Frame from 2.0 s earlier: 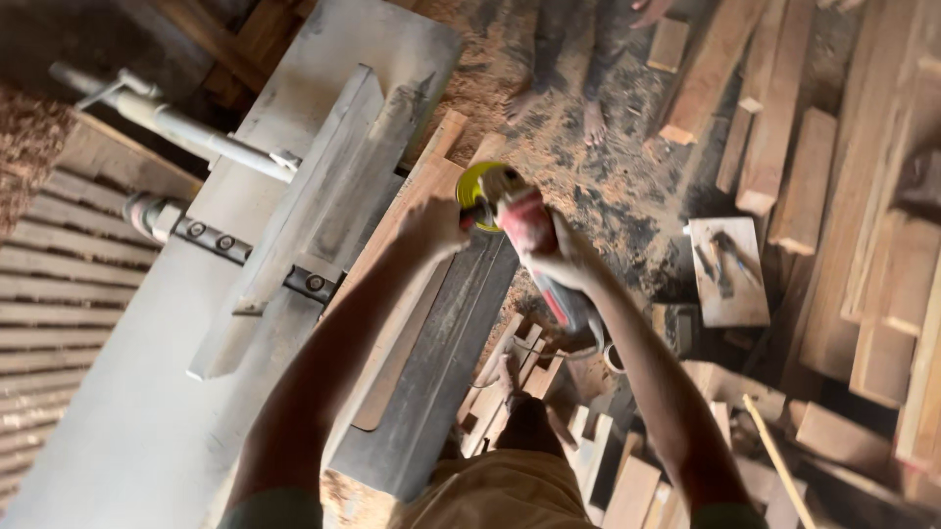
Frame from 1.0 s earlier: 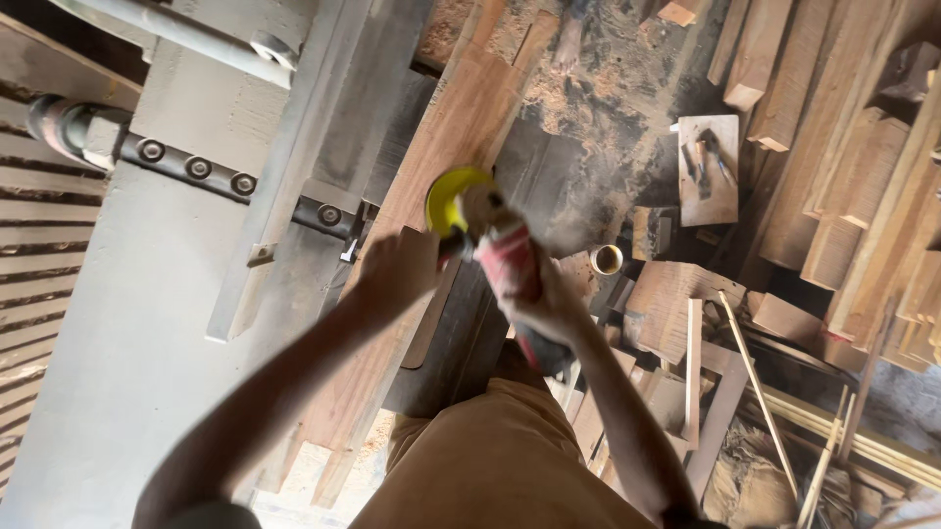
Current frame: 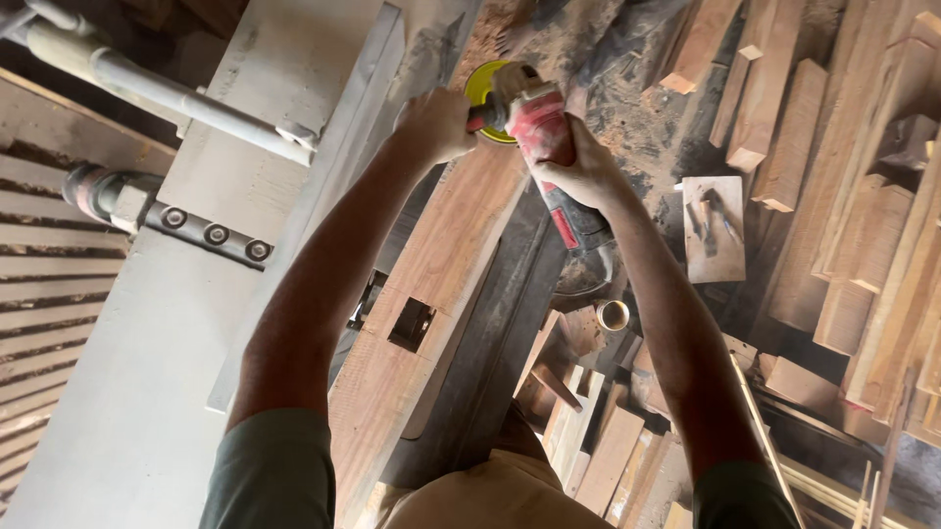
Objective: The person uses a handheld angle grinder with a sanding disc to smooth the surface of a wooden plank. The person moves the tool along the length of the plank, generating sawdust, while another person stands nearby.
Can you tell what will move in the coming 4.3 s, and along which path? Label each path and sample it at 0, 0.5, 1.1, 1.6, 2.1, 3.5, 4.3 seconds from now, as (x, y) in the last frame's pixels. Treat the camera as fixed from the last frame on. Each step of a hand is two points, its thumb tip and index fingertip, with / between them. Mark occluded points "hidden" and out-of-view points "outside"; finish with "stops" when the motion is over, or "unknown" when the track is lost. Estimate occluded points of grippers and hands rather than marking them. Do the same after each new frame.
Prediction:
red angle grinder with yellow sanding disc: (540, 132) (507, 196) (440, 319) (369, 468) (438, 402) (486, 339) (584, 209)
left hand: (464, 137)/(459, 127) (436, 213)/(431, 201) (380, 346)/(367, 338) outside (407, 462)/(393, 464) (462, 393)/(444, 399) (533, 256)/(518, 245)
right hand: (535, 173)/(551, 123) (511, 241)/(518, 185) (455, 365)/(451, 295) (409, 512)/(375, 443) (494, 446)/(463, 366) (533, 379)/(503, 310) (613, 259)/(611, 183)

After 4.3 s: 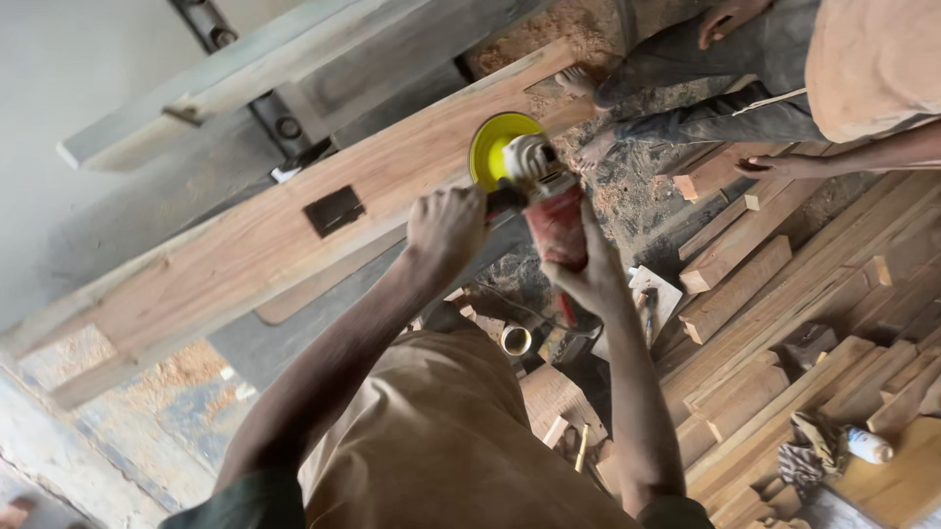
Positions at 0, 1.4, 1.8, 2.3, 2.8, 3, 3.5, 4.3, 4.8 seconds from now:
red angle grinder with yellow sanding disc: (548, 204) (520, 132) (481, 143) (441, 164) (398, 193) (378, 207) (305, 243) (214, 294) (149, 326)
left hand: (480, 220)/(472, 203) (463, 172)/(444, 159) (428, 190)/(410, 183) (398, 214)/(374, 208) (357, 249)/(338, 250) (341, 265)/(321, 268) (279, 308)/(256, 310) (203, 362)/(179, 369) (143, 391)/(123, 403)
right hand: (545, 265)/(586, 193) (536, 199)/(556, 112) (507, 212)/(516, 120) (476, 230)/(473, 136) (442, 253)/(428, 161) (424, 266)/(404, 175) (358, 300)/(323, 210) (278, 347)/(224, 260) (221, 374)/(155, 290)

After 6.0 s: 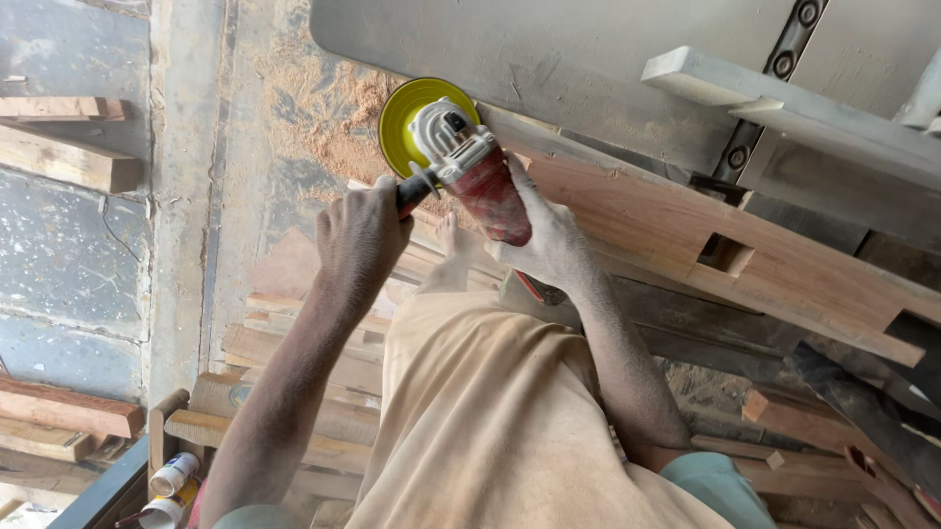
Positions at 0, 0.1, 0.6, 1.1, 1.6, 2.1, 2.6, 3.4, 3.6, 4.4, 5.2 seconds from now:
red angle grinder with yellow sanding disc: (470, 166) (443, 170) (539, 284) (821, 399) (910, 412) (893, 388) (878, 375) (857, 352) (850, 345) (806, 313) (737, 276)
left hand: (395, 207)/(385, 202) (370, 222)/(360, 217) (470, 323)/(454, 321) (759, 370)/(756, 351) (858, 378)/(854, 360) (840, 357)/(836, 344) (828, 346)/(815, 332) (788, 330)/(783, 312) (779, 327)/(776, 307) (738, 308)/(719, 295) (671, 286)/(650, 279)
right hand: (489, 246)/(517, 147) (468, 253)/(487, 156) (551, 357)/(587, 275) (773, 436)/(858, 426) (860, 439)/(935, 432) (845, 421)/(920, 404) (825, 412)/(908, 393) (816, 397)/(901, 367) (811, 392)/(893, 359) (772, 369)/(847, 322) (714, 341)/(780, 278)

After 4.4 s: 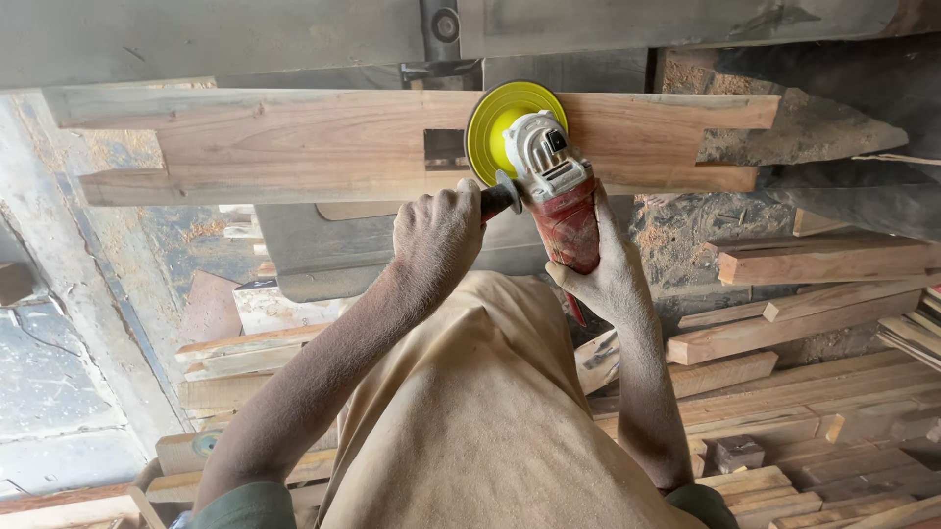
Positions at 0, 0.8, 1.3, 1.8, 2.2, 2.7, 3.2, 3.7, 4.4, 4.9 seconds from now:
red angle grinder with yellow sanding disc: (556, 190) (444, 181) (349, 182) (281, 186) (224, 192) (166, 189) (108, 186) (59, 184) (137, 277) (572, 268)
left hand: (484, 213)/(458, 206) (381, 221)/(352, 222) (297, 230)/(267, 236) (236, 243)/(208, 246) (187, 250)/(160, 260) (128, 251)/(118, 264) (77, 250)/(62, 266) (23, 248)/(34, 264) (114, 339)/(117, 358) (489, 258)/(480, 246)
right hand: (548, 267)/(601, 182) (460, 262)/(490, 163) (381, 266)/(387, 160) (324, 270)/(315, 161) (276, 273)/(257, 161) (228, 266)/(191, 153) (183, 259)/(123, 147) (128, 262)/(38, 147) (217, 339)/(128, 263) (546, 335)/(623, 282)

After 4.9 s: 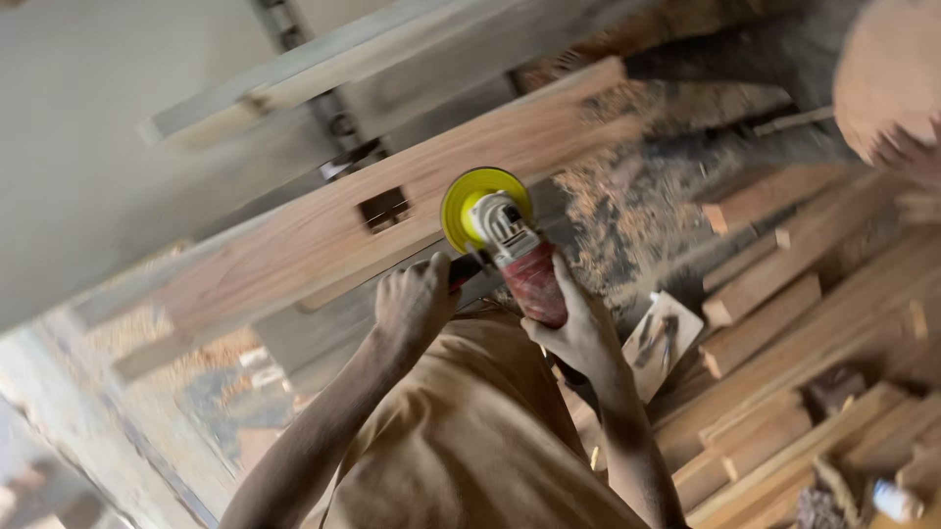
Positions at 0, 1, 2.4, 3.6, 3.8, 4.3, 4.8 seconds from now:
red angle grinder with yellow sanding disc: (520, 256) (623, 193) (594, 146) (522, 197) (454, 228) (432, 240) (399, 274)
left hand: (453, 279)/(441, 273) (558, 204)/(545, 198) (529, 171)/(513, 172) (469, 237)/(453, 238) (405, 275)/(397, 286) (381, 289)/(369, 288) (349, 312)/(333, 308)
right hand: (526, 320)/(560, 245) (618, 246)/(663, 183) (598, 204)/(631, 130) (541, 255)/(558, 173) (490, 286)/(485, 204) (458, 308)/(457, 227) (425, 340)/(431, 260)

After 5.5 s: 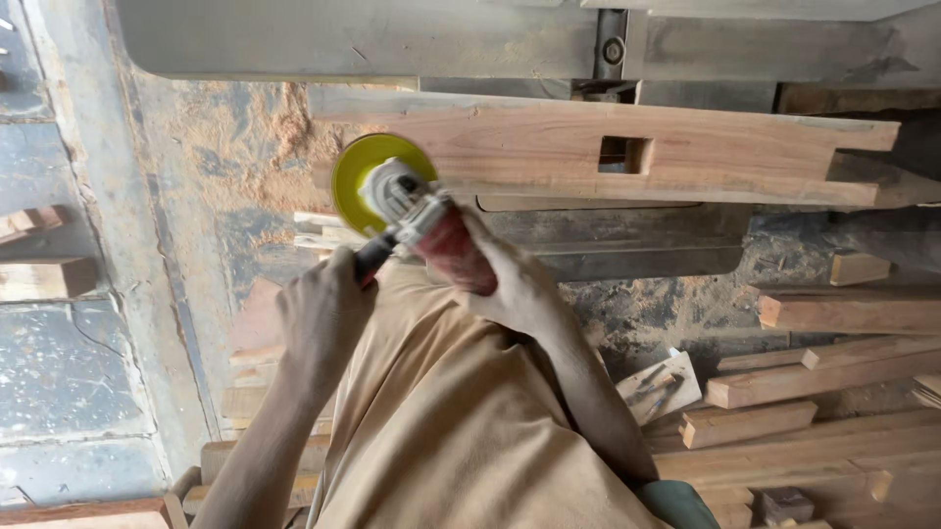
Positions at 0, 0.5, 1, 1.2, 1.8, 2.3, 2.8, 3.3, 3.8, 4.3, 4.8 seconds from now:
red angle grinder with yellow sanding disc: (428, 225) (638, 249) (475, 222) (391, 221) (411, 202) (548, 214) (693, 220) (808, 234) (885, 271) (885, 285) (494, 167)
left hand: (368, 264)/(354, 262) (553, 250)/(549, 241) (405, 252)/(386, 238) (342, 269)/(320, 278) (375, 263)/(357, 265) (495, 271)/(479, 265) (628, 272)/(612, 264) (734, 272)/(713, 260) (809, 281)/(786, 270) (796, 266)/(777, 260) (454, 232)/(442, 240)
right hand: (458, 292)/(473, 209) (613, 313)/(680, 254) (492, 300)/(522, 213) (426, 294)/(425, 200) (460, 272)/(431, 173) (582, 283)/(581, 183) (720, 285)/(738, 193) (822, 297)/(863, 211) (871, 334)/(932, 271) (845, 344)/(933, 292) (556, 230)/(535, 136)

